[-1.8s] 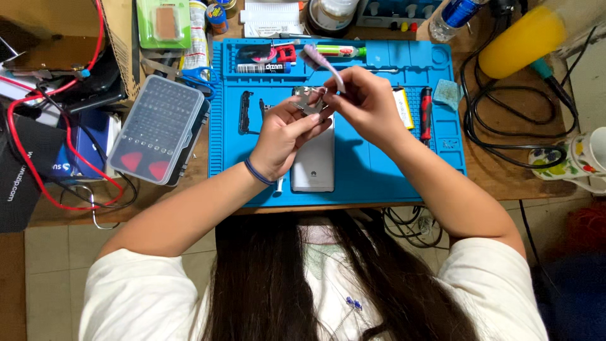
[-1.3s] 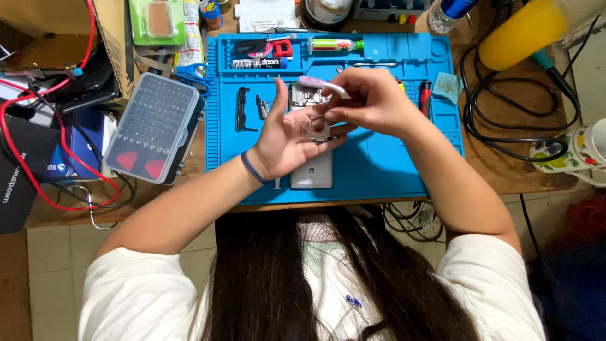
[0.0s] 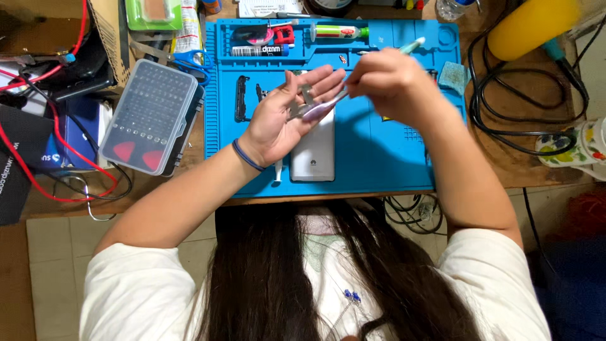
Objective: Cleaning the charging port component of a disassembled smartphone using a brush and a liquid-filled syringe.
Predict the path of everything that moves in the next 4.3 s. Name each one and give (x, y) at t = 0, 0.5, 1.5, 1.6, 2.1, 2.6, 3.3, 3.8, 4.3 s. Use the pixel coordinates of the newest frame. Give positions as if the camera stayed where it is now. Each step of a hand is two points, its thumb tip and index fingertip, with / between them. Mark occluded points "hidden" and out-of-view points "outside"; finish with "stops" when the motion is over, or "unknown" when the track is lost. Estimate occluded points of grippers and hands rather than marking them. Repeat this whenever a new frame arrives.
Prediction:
purple and white toothbrush: (345, 93) (345, 96) (345, 94) (343, 97) (351, 85) (341, 91) (350, 81) (355, 81) (363, 80)
right hand: (357, 79)/(353, 92) (357, 88)/(356, 98) (356, 86)/(359, 97) (352, 89)/(355, 100) (360, 74)/(365, 88) (348, 87)/(353, 97) (357, 74)/(364, 88) (368, 75)/(367, 85) (373, 71)/(372, 83)

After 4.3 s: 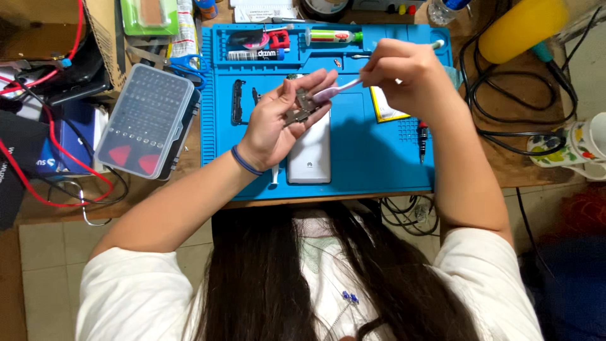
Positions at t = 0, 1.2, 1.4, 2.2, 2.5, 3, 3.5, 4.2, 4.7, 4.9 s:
purple and white toothbrush: (357, 82) (335, 101) (348, 88) (349, 85) (345, 89) (354, 86) (363, 77) (355, 75) (351, 79) (348, 75)
small metal phone bracket: (301, 109) (303, 124) (304, 115) (302, 114) (300, 115) (304, 114) (300, 111) (301, 110) (299, 117) (288, 108)
left hand: (292, 81)/(323, 74) (301, 91)/(330, 89) (300, 88)/(330, 84) (300, 86)/(329, 83) (294, 83)/(326, 82) (298, 85)/(329, 82) (291, 78)/(324, 75) (288, 70)/(327, 81) (309, 89)/(322, 93) (310, 89)/(319, 91)
right hand: (367, 73)/(366, 85) (345, 87)/(342, 100) (363, 76)/(360, 88) (362, 79)/(359, 87) (357, 80)/(359, 90) (363, 77)/(370, 88) (368, 72)/(373, 77) (369, 69)/(360, 73) (356, 81)/(356, 77) (355, 79)/(356, 74)

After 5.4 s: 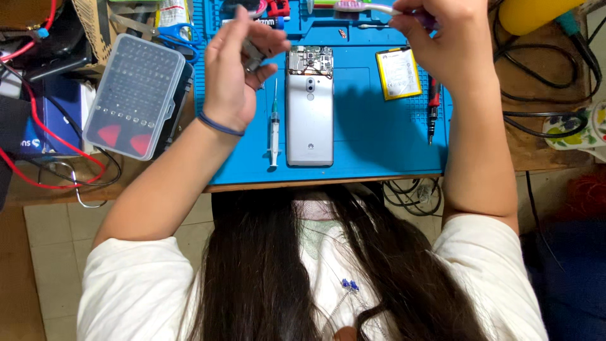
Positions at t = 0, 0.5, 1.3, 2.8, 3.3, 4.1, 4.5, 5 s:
purple and white toothbrush: (388, 9) (364, 34) (323, 60) (348, 71) (356, 63) (358, 59) (346, 76) (352, 73)
small metal phone bracket: (250, 55) (242, 46) (276, 71) (299, 104) stops
left hand: (243, 16)/(268, 32) (227, 8)/(256, 3) (260, 30)/(303, 30) (296, 55)/(338, 87) (296, 50)/(337, 77) (305, 58)/(340, 84) (304, 60)/(345, 90) (303, 57)/(339, 83)
right hand: (400, 15)/(400, 9) (371, 48)/(372, 34) (332, 63)/(326, 59) (354, 61)/(360, 66) (361, 52)/(367, 56) (362, 45)/(370, 54) (354, 60)/(360, 72) (354, 61)/(361, 68)

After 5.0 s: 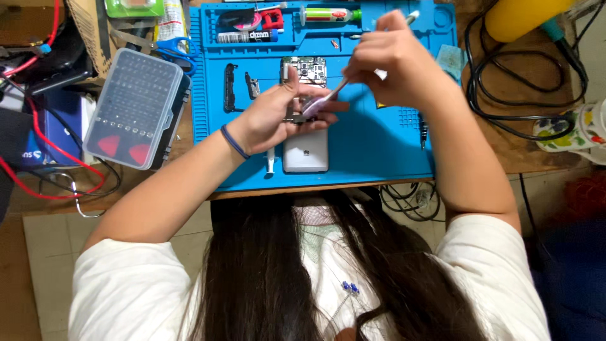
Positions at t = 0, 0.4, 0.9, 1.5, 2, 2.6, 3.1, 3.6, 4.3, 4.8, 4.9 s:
purple and white toothbrush: (344, 83) (347, 73) (345, 74) (331, 92) (330, 93) (337, 83) (340, 88) (337, 94) (334, 94) (345, 81) (330, 97)
right hand: (346, 72)/(353, 79) (355, 56)/(361, 68) (352, 63)/(360, 72) (335, 84)/(341, 94) (338, 81)/(338, 90) (347, 71)/(348, 79) (346, 84)/(354, 88) (346, 85)/(348, 95) (339, 86)/(342, 98) (353, 72)/(355, 79) (334, 88)/(342, 93)

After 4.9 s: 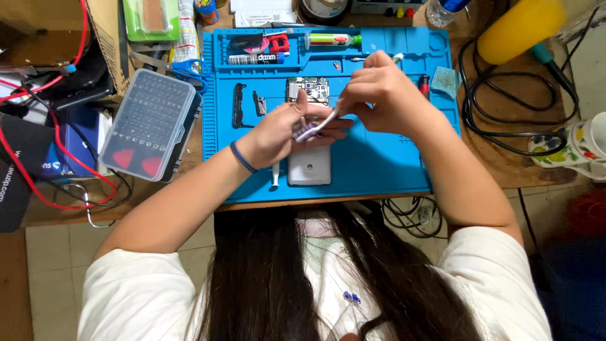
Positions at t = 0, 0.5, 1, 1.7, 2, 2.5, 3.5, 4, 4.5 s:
purple and white toothbrush: (334, 114) (331, 117) (337, 108) (350, 93) (344, 100) (346, 97) stops
left hand: (304, 91)/(344, 116) (302, 91)/(342, 116) (299, 86)/(337, 107) (297, 83)/(336, 100) (297, 83)/(336, 104) (292, 77)/(332, 101) (300, 82)/(335, 107) (304, 83)/(338, 105) (298, 84)/(335, 102)
right hand: (338, 105)/(345, 110) (338, 108)/(344, 118) (343, 96)/(350, 107) (357, 86)/(360, 90) (352, 95)/(352, 98) (355, 91)/(361, 100) (355, 89)/(361, 97) (358, 88)/(361, 87) (355, 92)/(360, 88)

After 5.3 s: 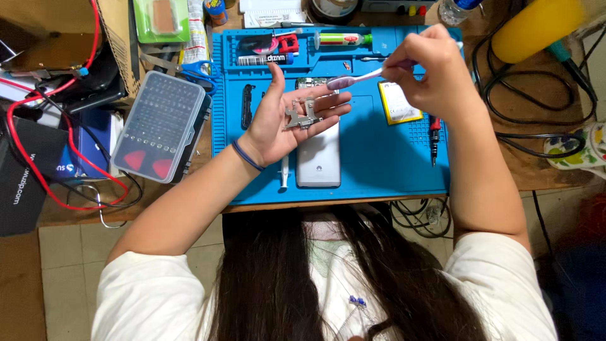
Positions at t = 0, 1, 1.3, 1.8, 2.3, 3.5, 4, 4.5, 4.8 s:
purple and white toothbrush: (377, 73) (354, 89) (355, 89) (350, 98) (347, 102) (355, 99) (376, 100) (395, 124) (385, 106)
small metal phone bracket: (302, 117) (309, 118) (307, 120) (306, 122) (307, 125) (309, 119) (308, 119) (300, 112) (297, 105)
left hand: (271, 62)/(342, 85) (304, 82)/(342, 93) (302, 82)/(341, 94) (304, 85)/(340, 99) (304, 87)/(341, 102) (303, 81)/(343, 96) (299, 79)/(340, 94) (303, 80)/(330, 76) (293, 75)/(321, 64)
right hand: (385, 70)/(391, 69) (362, 86)/(364, 89) (359, 87)/(366, 89) (362, 93)/(358, 96) (356, 100)/(354, 103) (364, 92)/(366, 99) (382, 100)/(388, 96) (406, 121)/(397, 118) (374, 88)/(368, 87)

